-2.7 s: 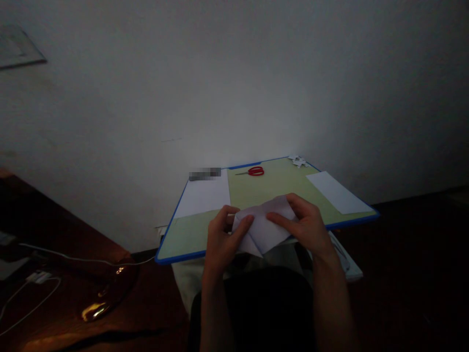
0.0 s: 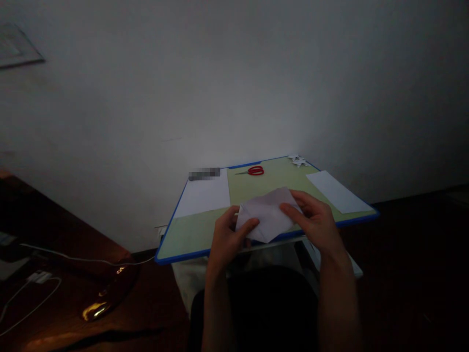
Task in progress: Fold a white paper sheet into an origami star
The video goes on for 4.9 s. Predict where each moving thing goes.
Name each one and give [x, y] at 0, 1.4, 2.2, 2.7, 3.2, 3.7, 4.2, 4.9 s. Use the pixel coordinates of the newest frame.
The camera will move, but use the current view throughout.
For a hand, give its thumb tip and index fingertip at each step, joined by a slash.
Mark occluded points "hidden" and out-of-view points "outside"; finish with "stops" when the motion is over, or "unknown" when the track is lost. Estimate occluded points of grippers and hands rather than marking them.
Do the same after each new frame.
folded white paper: [268, 214] [256, 217] [252, 201] [252, 201] [244, 198] [245, 197] [238, 210] [247, 243]
left hand: [260, 218]/[251, 217] [240, 205]/[236, 202] [242, 201]/[231, 202] [233, 200]/[236, 199] [232, 200]/[223, 204] [235, 203]/[227, 199] [183, 216]/[228, 192] [246, 218]/[245, 218]
right hand: [281, 205]/[278, 194] [279, 212]/[277, 198] [268, 196]/[269, 197] [262, 205]/[267, 211] [253, 209]/[257, 199] [252, 203]/[262, 192] [261, 205]/[255, 196] [257, 219]/[247, 216]

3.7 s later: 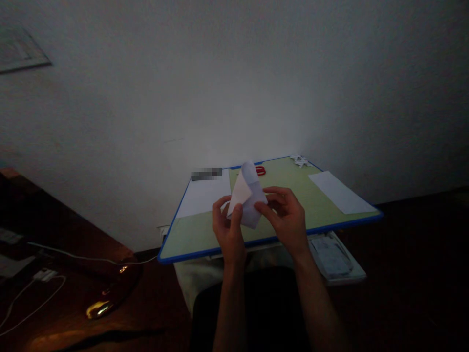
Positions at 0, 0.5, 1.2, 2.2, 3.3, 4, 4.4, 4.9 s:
folded white paper: [248, 198] [241, 210] [251, 244] [254, 215] [256, 196] [264, 193] [256, 196] [259, 198]
left hand: [239, 204]/[230, 200] [188, 216]/[232, 193] [250, 219]/[248, 219] [246, 210]/[232, 202] [264, 212]/[260, 211] [262, 207]/[255, 207] [264, 204]/[248, 201] [256, 205]/[254, 201]
right hand: [255, 204]/[265, 193] [264, 205]/[258, 197] [260, 219]/[250, 216] [266, 206]/[261, 203] [275, 192]/[278, 195] [270, 195]/[277, 200] [272, 197]/[267, 188] [265, 206]/[269, 185]

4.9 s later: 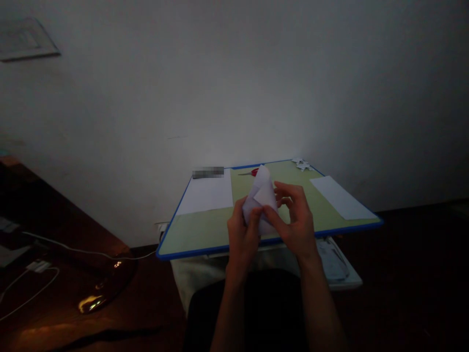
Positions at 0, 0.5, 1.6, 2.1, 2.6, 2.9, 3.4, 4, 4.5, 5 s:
folded white paper: [261, 198] [257, 198] [261, 199] [276, 214] [286, 223] [285, 221] [279, 224] [280, 226] [278, 230] [279, 234]
left hand: [257, 205]/[255, 201] [252, 204]/[252, 200] [255, 205]/[260, 216] [268, 214]/[269, 230] [275, 222]/[276, 236] [274, 219]/[275, 235] [267, 217]/[272, 208] [269, 215]/[273, 210] [264, 216]/[272, 216] [269, 221]/[276, 222]
right hand: [267, 206]/[272, 185] [266, 204]/[267, 184] [264, 210]/[271, 192] [276, 208]/[290, 181] [296, 198]/[297, 198] [297, 194]/[297, 196] [293, 200]/[300, 194] [293, 201]/[300, 191] [294, 206]/[298, 199] [306, 205]/[307, 192]

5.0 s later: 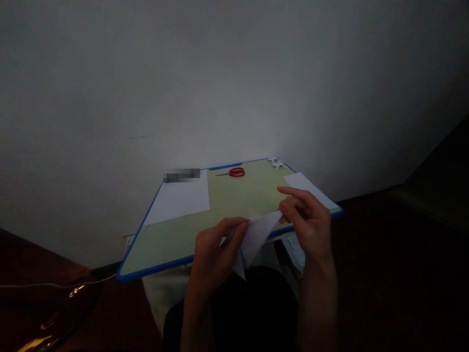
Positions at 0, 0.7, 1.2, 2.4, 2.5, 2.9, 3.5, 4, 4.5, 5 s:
folded white paper: [254, 238] [254, 236] [257, 240] [254, 231] [255, 232] [255, 234] [254, 225] [245, 207] [243, 206] [260, 214]
left hand: [243, 225]/[250, 225] [242, 222]/[248, 223] [250, 226]/[251, 218] [238, 217]/[242, 220] [241, 218]/[243, 214] [243, 219]/[247, 221] [238, 214]/[241, 215] [226, 209]/[225, 208] [225, 208]/[223, 206] [244, 216]/[246, 215]
right hand: [278, 205]/[279, 191] [274, 210]/[278, 190] [265, 223]/[266, 219] [267, 214]/[270, 214] [268, 215]/[270, 214] [266, 216]/[269, 215] [271, 194]/[270, 186] [254, 190]/[258, 214] [259, 188]/[256, 211] [279, 183]/[271, 209]

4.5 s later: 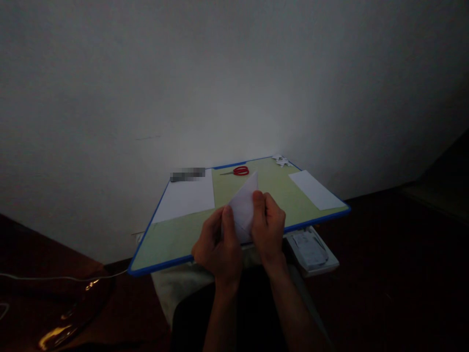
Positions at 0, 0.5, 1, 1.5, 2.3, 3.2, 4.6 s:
folded white paper: [243, 209] [258, 216] [263, 222] [263, 223] [263, 226] [258, 221] [235, 241]
left hand: [226, 211]/[224, 209] [243, 219]/[245, 218] [243, 218]/[245, 220] [244, 219]/[247, 220] [246, 218]/[250, 221] [250, 218]/[253, 217] [221, 220]/[221, 229]
right hand: [256, 192]/[254, 214] [274, 188]/[268, 211] [292, 189]/[284, 210] [292, 191]/[269, 200] [293, 190]/[274, 194] [271, 193]/[266, 202] [245, 230]/[248, 237]

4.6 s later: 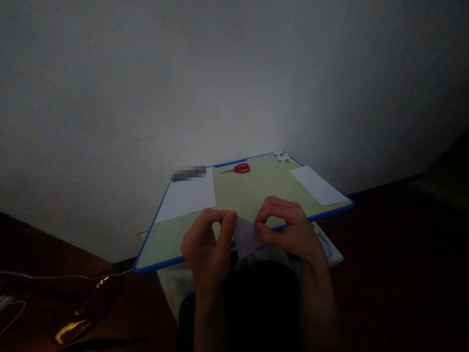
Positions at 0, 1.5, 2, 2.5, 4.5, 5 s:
folded white paper: [247, 236] [240, 222] [252, 236] [262, 237] [271, 209] [270, 209]
left hand: [232, 214]/[233, 223] [202, 205]/[202, 211] [237, 222]/[240, 220] [249, 229]/[253, 234] unknown
right hand: [256, 224]/[260, 231] [270, 212]/[272, 214] [266, 219]/[268, 223] [268, 219]/[272, 225] [295, 196]/[297, 201] [293, 196]/[296, 201]

